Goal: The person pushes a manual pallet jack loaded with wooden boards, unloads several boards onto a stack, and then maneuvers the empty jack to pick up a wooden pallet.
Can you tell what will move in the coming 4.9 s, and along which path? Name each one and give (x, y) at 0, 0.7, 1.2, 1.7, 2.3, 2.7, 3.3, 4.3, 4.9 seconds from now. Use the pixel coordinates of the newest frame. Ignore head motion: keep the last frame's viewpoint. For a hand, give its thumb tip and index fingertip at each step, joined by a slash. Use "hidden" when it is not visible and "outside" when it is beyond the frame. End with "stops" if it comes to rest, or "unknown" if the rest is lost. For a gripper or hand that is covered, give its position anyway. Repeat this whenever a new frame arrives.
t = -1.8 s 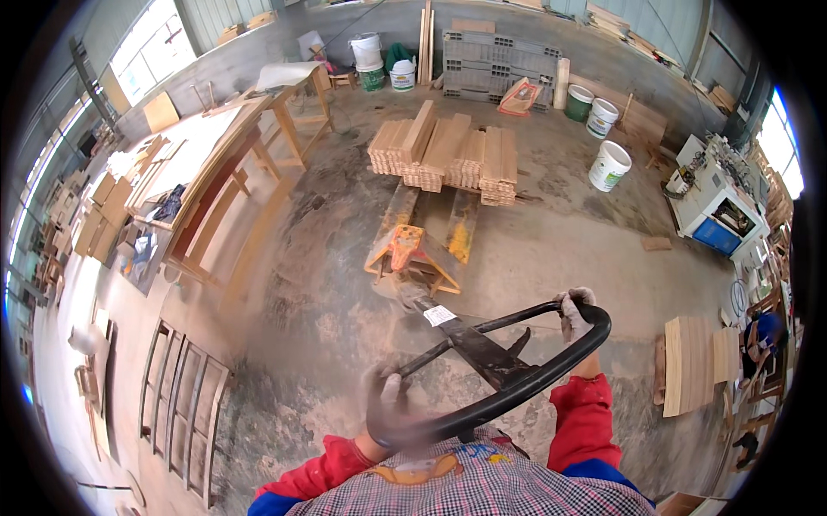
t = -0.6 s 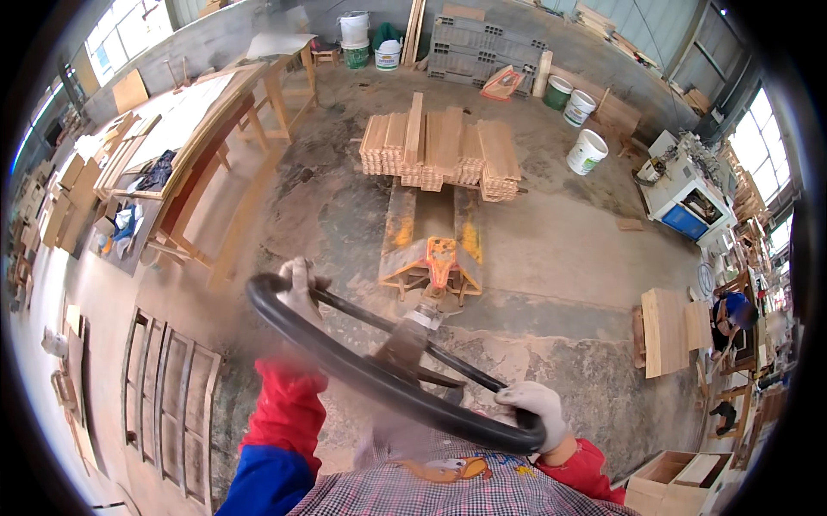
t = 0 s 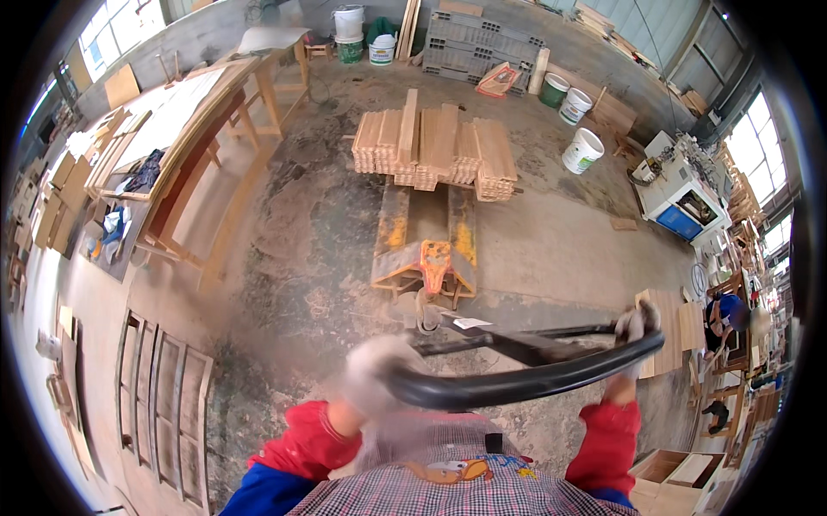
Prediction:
orange manual pallet jack with black handle: (433, 280) (491, 230) (495, 192) (399, 159) (388, 124) (404, 103) (413, 88) (388, 73) (383, 78)
large stack of wooden boards: (435, 151) (466, 134) (450, 126) (433, 110) (433, 94) (438, 83) (441, 75) (419, 54) (425, 63)
left hand: (417, 367)/(410, 362) (519, 293)/(507, 282) (383, 242)/(375, 250) (231, 184)/(222, 185) (276, 81)/(276, 86) (306, 69)/(306, 71) (347, 52)/(349, 54) (348, 54)/(348, 56) (399, 42)/(399, 41)
right hand: (634, 312)/(638, 300) (536, 122)/(541, 117) (481, 100)/(487, 94) (442, 122)/(451, 106) (362, 161)/(350, 131) (393, 142)/(385, 118) (400, 116)/(391, 100) (441, 143)/(451, 142) (445, 103)/(450, 101)

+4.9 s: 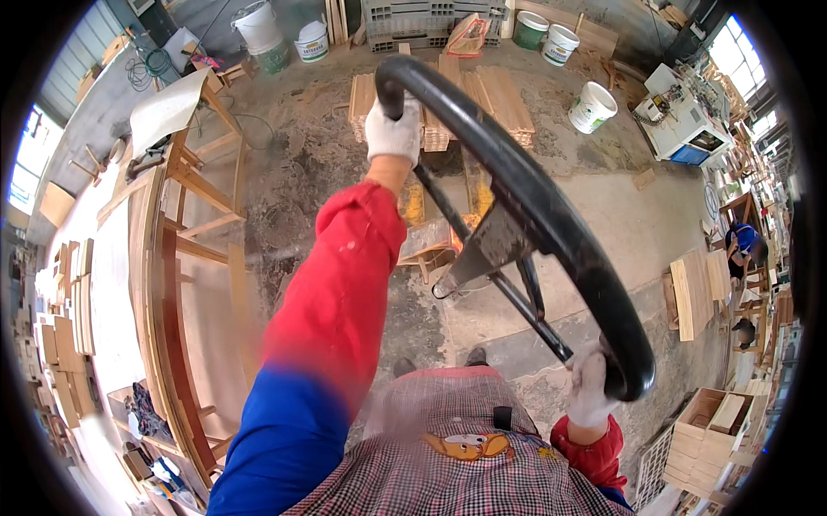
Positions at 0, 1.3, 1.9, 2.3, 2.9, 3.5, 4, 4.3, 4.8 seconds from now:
orange manual pallet jack with black handle: (442, 253) (493, 248) (496, 263) (501, 280) (501, 288) (503, 283) stops
large stack of wooden boards: (452, 110) (543, 191) (523, 214) (524, 233) (505, 237) (454, 131) stops
left hand: (411, 98)/(408, 94) (559, 430)/(552, 425) (567, 455)/(568, 449) (577, 460)/(577, 454) (592, 390)/(593, 376) (547, 400)/(580, 357) (313, 254)/(321, 252) (285, 149)/(293, 150) (244, 154)/(247, 157)
right hand: (594, 353)/(596, 333) (662, 402)/(658, 388) (673, 417)/(671, 406) (690, 413)/(692, 403) (715, 339)/(732, 318) (731, 306)/(747, 307) (482, 345)/(488, 337) (427, 239)/(434, 235) (345, 133)/(350, 137)

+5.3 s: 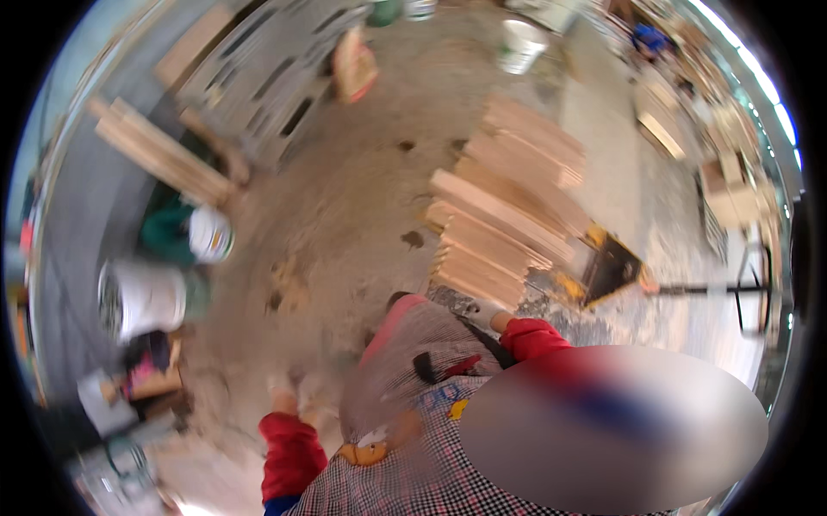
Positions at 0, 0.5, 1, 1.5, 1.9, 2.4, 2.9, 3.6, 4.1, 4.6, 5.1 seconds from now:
wide bundle of wooden planks: (523, 183) (523, 183) (523, 183) (523, 183) (520, 188) (536, 163) (506, 128) (519, 61) (488, 51) (476, 91) (493, 126)
left hand: (282, 360)/(287, 358) (265, 236)/(267, 234) (285, 130)/(286, 133) (363, 101)/(365, 104) (391, 81)/(390, 84) (407, 69)/(406, 72) (474, 127)/(461, 134) (471, 58)/(471, 60) (426, 61)/(430, 54) (419, 98)/(431, 93) (453, 132)/(465, 125)
right hand: (465, 314)/(464, 307) (412, 261)/(416, 263) (418, 188)/(420, 190) (442, 156)/(446, 172) (455, 165)/(446, 184) (482, 140)/(474, 158) (438, 109)/(435, 128) (451, 89)/(449, 103) (499, 173)/(505, 189) stops

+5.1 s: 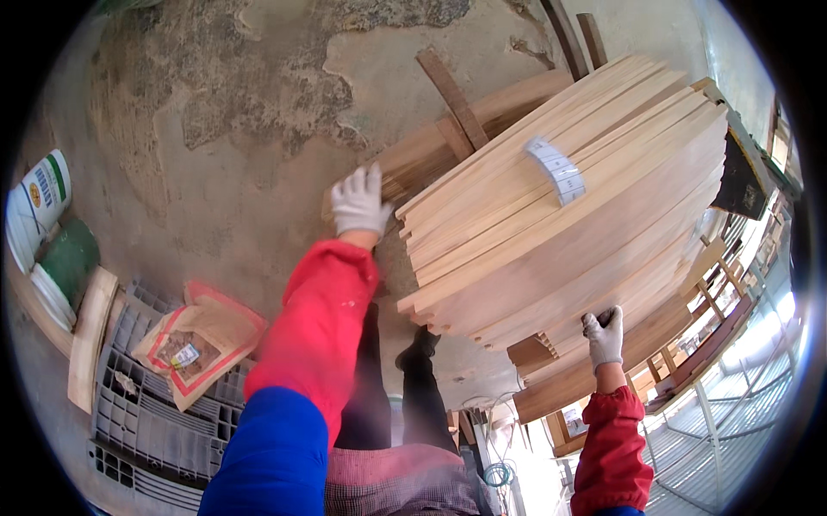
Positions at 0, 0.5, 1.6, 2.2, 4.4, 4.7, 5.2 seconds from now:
wide bundle of wooden planks: (439, 144) (450, 140) (472, 131) hidden hidden hidden hidden
narrow bundle of wooden planks: (633, 348) (633, 348) (633, 348) (633, 348) (524, 324) (513, 325) (621, 273)
left hand: (388, 207)/(374, 164) (363, 200)/(342, 166) (386, 170)/(398, 190) (267, 325)/(266, 323) (548, 349)/(575, 335) stops
right hand: (584, 312)/(601, 320) (584, 315)/(601, 322) (580, 318)/(598, 323) (572, 296)/(589, 288) (493, 317)/(499, 318) (466, 314)/(456, 313) (487, 321)/(487, 316)

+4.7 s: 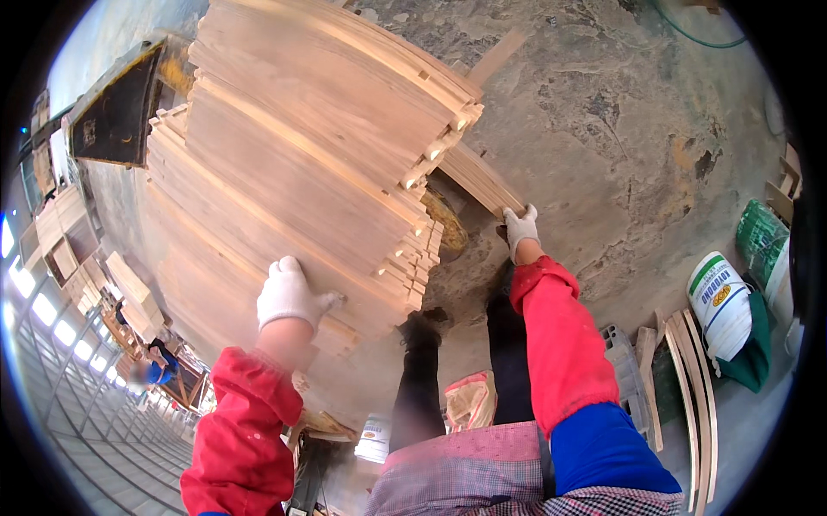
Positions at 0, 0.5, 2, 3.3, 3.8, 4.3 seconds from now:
orange manual pallet jack with black handle: (116, 114) (116, 114) (116, 114) (116, 114) (116, 114) (83, 127)
narrow bundle of wooden planks: (473, 175) (264, 46) stops
right hand: (503, 209)/(524, 204) (497, 195)/(515, 169) unknown

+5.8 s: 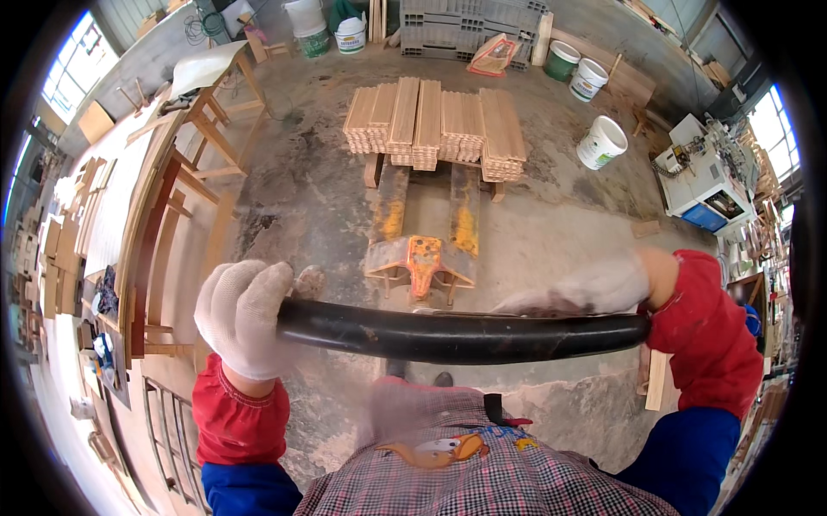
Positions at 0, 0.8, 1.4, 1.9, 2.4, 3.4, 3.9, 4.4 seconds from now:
orange manual pallet jack with black handle: (423, 268) (419, 269) (419, 269) (421, 279) (419, 276) (419, 282) (421, 307) (413, 360)
left hand: (304, 278)/(283, 269) (307, 288)/(280, 284) (313, 376)/(294, 379) (324, 483)/(317, 498) outside/(364, 513) (371, 497)/(373, 490) outside outside
right hand: (537, 334)/(496, 327) (539, 372)/(552, 346) (530, 432)/(540, 409) (486, 514)/(501, 497) outside/(463, 510) (448, 501)/(450, 488) outside/(456, 515) outside

